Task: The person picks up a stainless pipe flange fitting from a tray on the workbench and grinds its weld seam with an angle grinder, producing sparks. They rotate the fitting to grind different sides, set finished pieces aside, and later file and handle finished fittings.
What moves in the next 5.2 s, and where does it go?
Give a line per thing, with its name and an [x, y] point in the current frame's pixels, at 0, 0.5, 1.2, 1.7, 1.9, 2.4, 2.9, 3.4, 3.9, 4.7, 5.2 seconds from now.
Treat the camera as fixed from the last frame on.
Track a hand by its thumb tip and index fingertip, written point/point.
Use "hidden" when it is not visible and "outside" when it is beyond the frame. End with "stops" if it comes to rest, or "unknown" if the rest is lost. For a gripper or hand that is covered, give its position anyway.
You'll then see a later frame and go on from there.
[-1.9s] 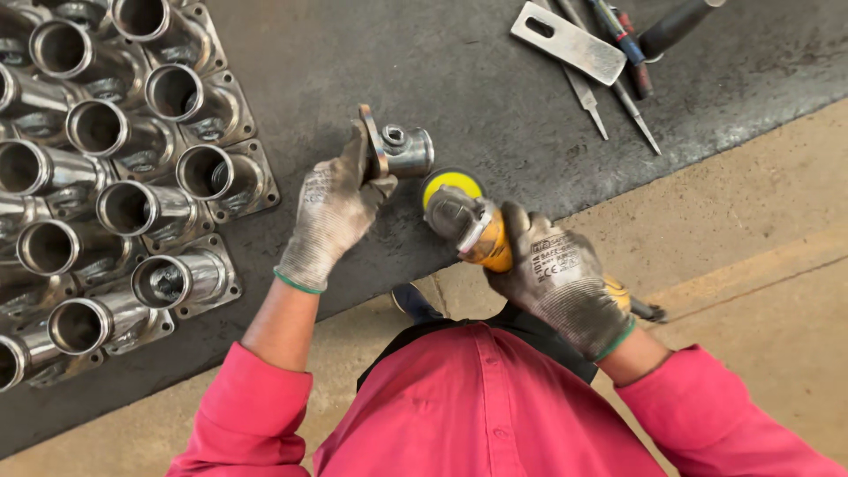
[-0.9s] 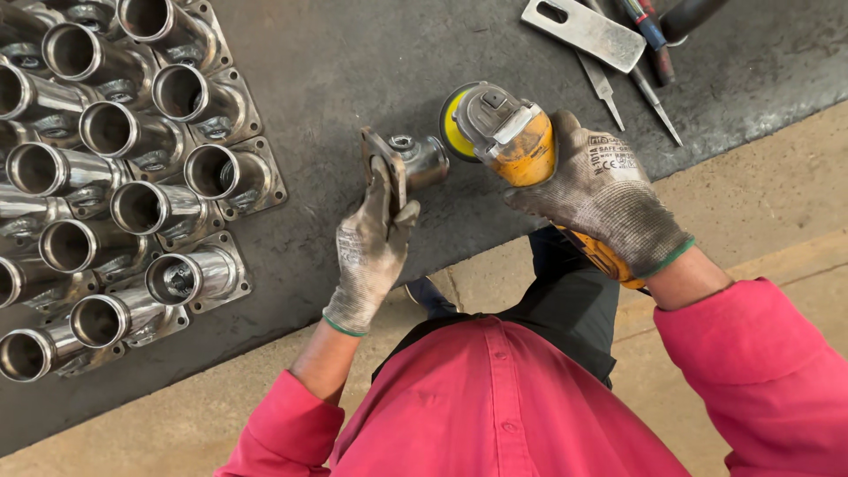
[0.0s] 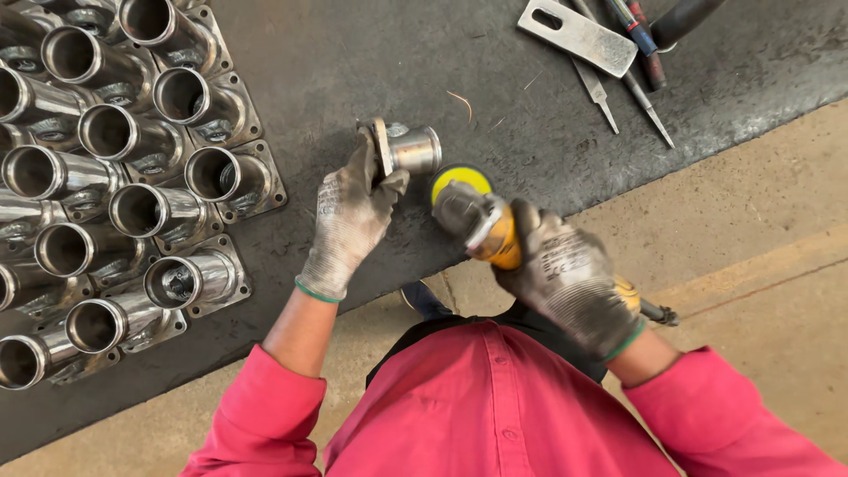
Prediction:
steel pipe fitting with square flange: [405, 150] [404, 163] [412, 191] [410, 192] [403, 197] [400, 199] [401, 198] [406, 190] [398, 188] [406, 170] [407, 168]
yellow angle grinder: [504, 242] [541, 192] [538, 219] [529, 222] [510, 233] [505, 229] [503, 228] [508, 221] [498, 236] [570, 202] [528, 180]
left hand: [399, 171]/[369, 123] [396, 199]/[361, 133] [410, 247]/[400, 204] [407, 249]/[398, 209] [407, 250]/[399, 211] [414, 257]/[402, 215] [411, 250]/[399, 210] [408, 242]/[392, 200] [408, 237]/[391, 196] [407, 215]/[370, 159] [407, 209]/[367, 156]
right hand: [494, 260]/[519, 204] [519, 227]/[558, 161] [511, 250]/[543, 186] [501, 252]/[537, 186] [489, 263]/[518, 194] [488, 258]/[516, 199] [489, 259]/[517, 193] [492, 251]/[524, 184] [479, 262]/[516, 198] [529, 224]/[582, 168] [504, 213]/[535, 144]

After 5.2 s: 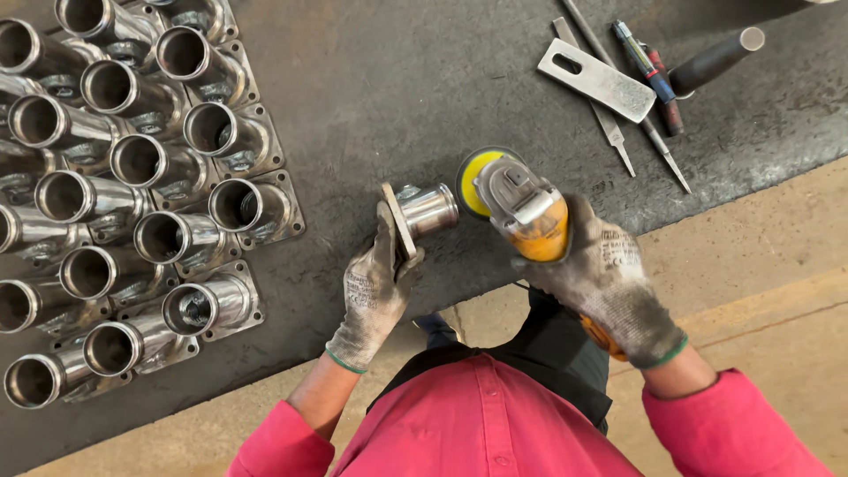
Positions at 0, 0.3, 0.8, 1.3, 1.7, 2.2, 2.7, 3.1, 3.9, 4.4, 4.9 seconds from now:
steel pipe fitting with square flange: [420, 215] [420, 213] [419, 215] [419, 189] [420, 189] [422, 215] [420, 217] [421, 214] [425, 208] [424, 209] [427, 198]
yellow angle grinder: [542, 235] [538, 227] [538, 234] [514, 288] [567, 251] [545, 226] [543, 231] [539, 230] [541, 216] [537, 212] [526, 292]
left hand: [419, 254]/[381, 203] [419, 255]/[382, 202] [417, 253]/[379, 197] [413, 217]/[384, 154] [420, 222]/[391, 153] [420, 249]/[378, 183] [422, 253]/[378, 186] [422, 250]/[377, 183] [421, 240]/[379, 173] [426, 242]/[381, 175] [430, 223]/[400, 175]
right hand: [516, 267]/[550, 200] [519, 264]/[551, 198] [517, 270]/[550, 202] [507, 314]/[534, 250] [537, 284]/[576, 221] [525, 266]/[562, 204] [521, 269]/[557, 205] [522, 269]/[558, 210] [525, 256]/[559, 195] [521, 253]/[553, 191] [516, 313]/[543, 254]

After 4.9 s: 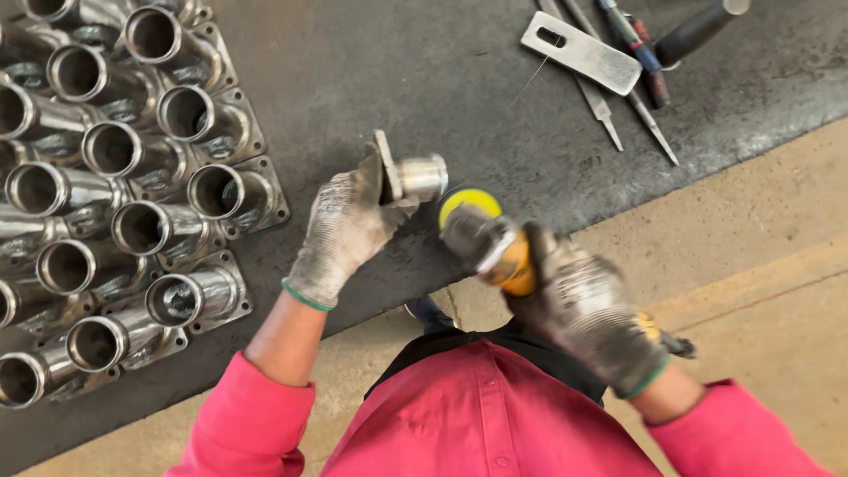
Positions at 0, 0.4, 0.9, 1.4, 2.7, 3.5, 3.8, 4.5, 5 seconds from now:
steel pipe fitting with square flange: [411, 175] [392, 166] [376, 170] [364, 174] [374, 170] [371, 159] [385, 160] [387, 139] [393, 160]
yellow angle grinder: [514, 265] [578, 235] [521, 220] [481, 223] [501, 228] [560, 172] [572, 166] [579, 160] [575, 155]
left hand: [415, 200]/[382, 153] [376, 184]/[363, 134] [349, 164]/[349, 142] [356, 166]/[354, 142] [347, 164]/[349, 142] [380, 193]/[353, 120] [404, 143]/[377, 125] [416, 132]/[355, 102] [345, 135]/[378, 116]
right hand: [505, 287]/[530, 226] [547, 268]/[580, 212] [492, 254]/[504, 191] [452, 264]/[462, 187] [478, 268]/[485, 193] [574, 158]/[533, 143] [605, 152]/[548, 134] [611, 140]/[551, 124] [603, 132]/[551, 124]

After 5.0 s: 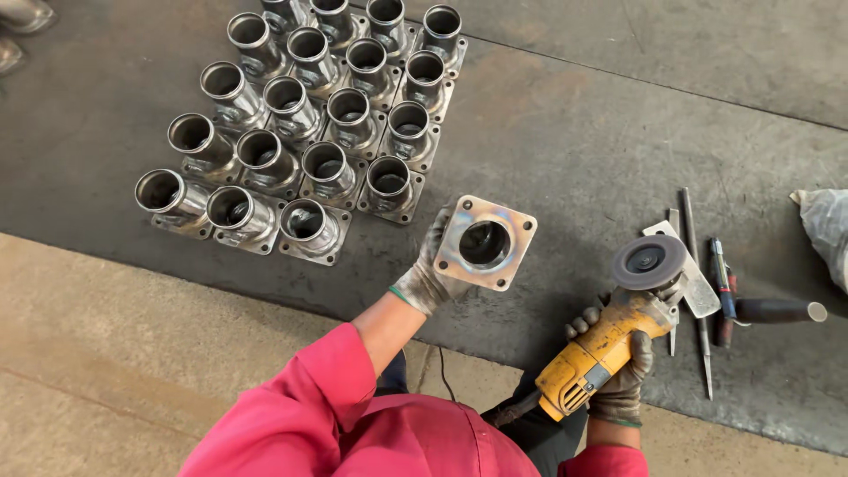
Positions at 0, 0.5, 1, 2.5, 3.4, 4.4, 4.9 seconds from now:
steel pipe fitting with square flange: [485, 244] [472, 247] [479, 248] [434, 274] [371, 247] stops
yellow angle grinder: [610, 338] [602, 339] [600, 338] [601, 340] [609, 334] outside outside
left hand: [461, 203]/[491, 208] [449, 207]/[478, 213] [452, 208]/[477, 212] [431, 286]/[447, 245] [408, 357]/[452, 333] outside outside
right hand: [642, 336]/[605, 302] [630, 336]/[596, 297] [624, 340]/[592, 298] [632, 336]/[597, 301] [640, 331]/[605, 292] outside outside

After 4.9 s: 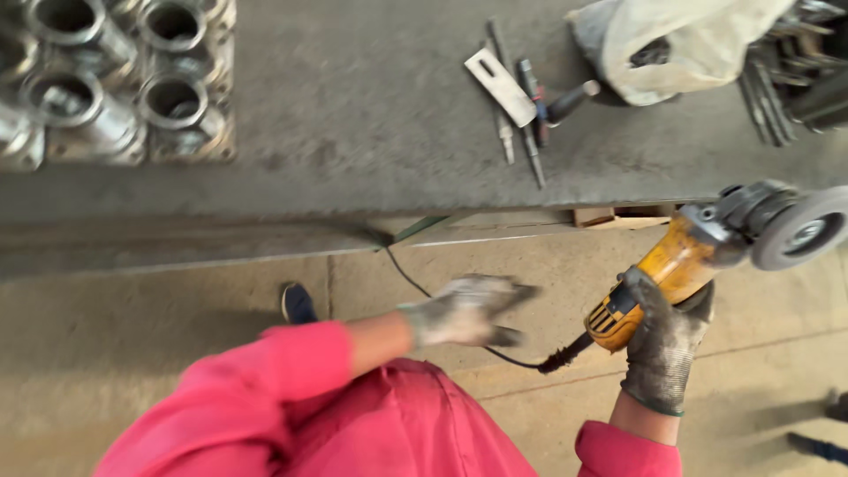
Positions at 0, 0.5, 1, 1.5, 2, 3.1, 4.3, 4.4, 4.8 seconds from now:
yellow angle grinder: [682, 262] [626, 220] [637, 165] [605, 109] [515, 74] stops
flat metal file: [501, 117] [501, 117] [516, 102] [556, 55] [572, 42] hidden [514, 84] [463, 114] [461, 118]
round metal file: [518, 109] [518, 109] [526, 99] [559, 64] [571, 84] stops
slotted metal plate: [501, 87] [501, 87] [521, 73] [568, 68] [553, 79] stops
blue and red marker pen: [533, 90] [533, 90] [536, 87] [561, 90] [582, 92] stops
reddish-brown cylindrical hand tool: [541, 125] [541, 125] [544, 114] [567, 114] [590, 114] [590, 114] [590, 114] [590, 114] [580, 103]
dark tapered metal punch: [572, 102] [572, 102] [569, 98] [587, 103] [603, 107] stops
left hand: [516, 343]/[532, 285] [405, 211]/[403, 156] [521, 151]/[524, 74] [560, 129]/[564, 78] [427, 170]/[412, 131] [389, 221]/[383, 169] [321, 296]/[288, 278] [316, 307]/[284, 289] [305, 339]/[271, 336]
right hand: [635, 274]/[675, 249] [590, 225]/[623, 207] [613, 176]/[637, 147] [594, 120]/[605, 95] [508, 90]/[532, 76] [553, 135]/[562, 132] [529, 147]/[526, 131] [510, 149]/[502, 137] [571, 97]/[585, 78]

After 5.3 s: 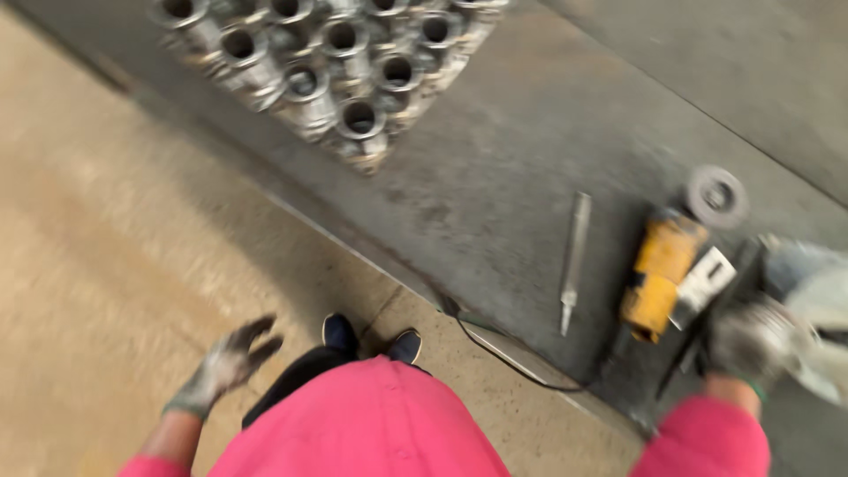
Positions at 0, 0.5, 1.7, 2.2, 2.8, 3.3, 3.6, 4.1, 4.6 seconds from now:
steel pipe fitting with square flange: [360, 131] [355, 136] [425, 214] [410, 220] [420, 261] [410, 248] stops
reddish-brown cylindrical hand tool: [699, 316] [691, 290] [696, 326] [665, 415] [387, 310] [390, 282] [386, 279] [366, 292] [342, 307]
left hand: [284, 335]/[272, 309] [364, 164]/[335, 89] [417, 202]/[450, 193] [395, 224]/[431, 223] [399, 255]/[406, 255] [383, 255]/[403, 254] [382, 255]/[406, 258] [376, 254]/[403, 259] [385, 257]/[410, 260]
right hand: [737, 295]/[741, 294] [684, 308]/[701, 303] [656, 343]/[665, 327] [679, 429]/[660, 420] [376, 310]/[395, 303] [382, 286]/[402, 284] [376, 282]/[394, 285] [358, 265]/[368, 264] [382, 313]/[357, 291]

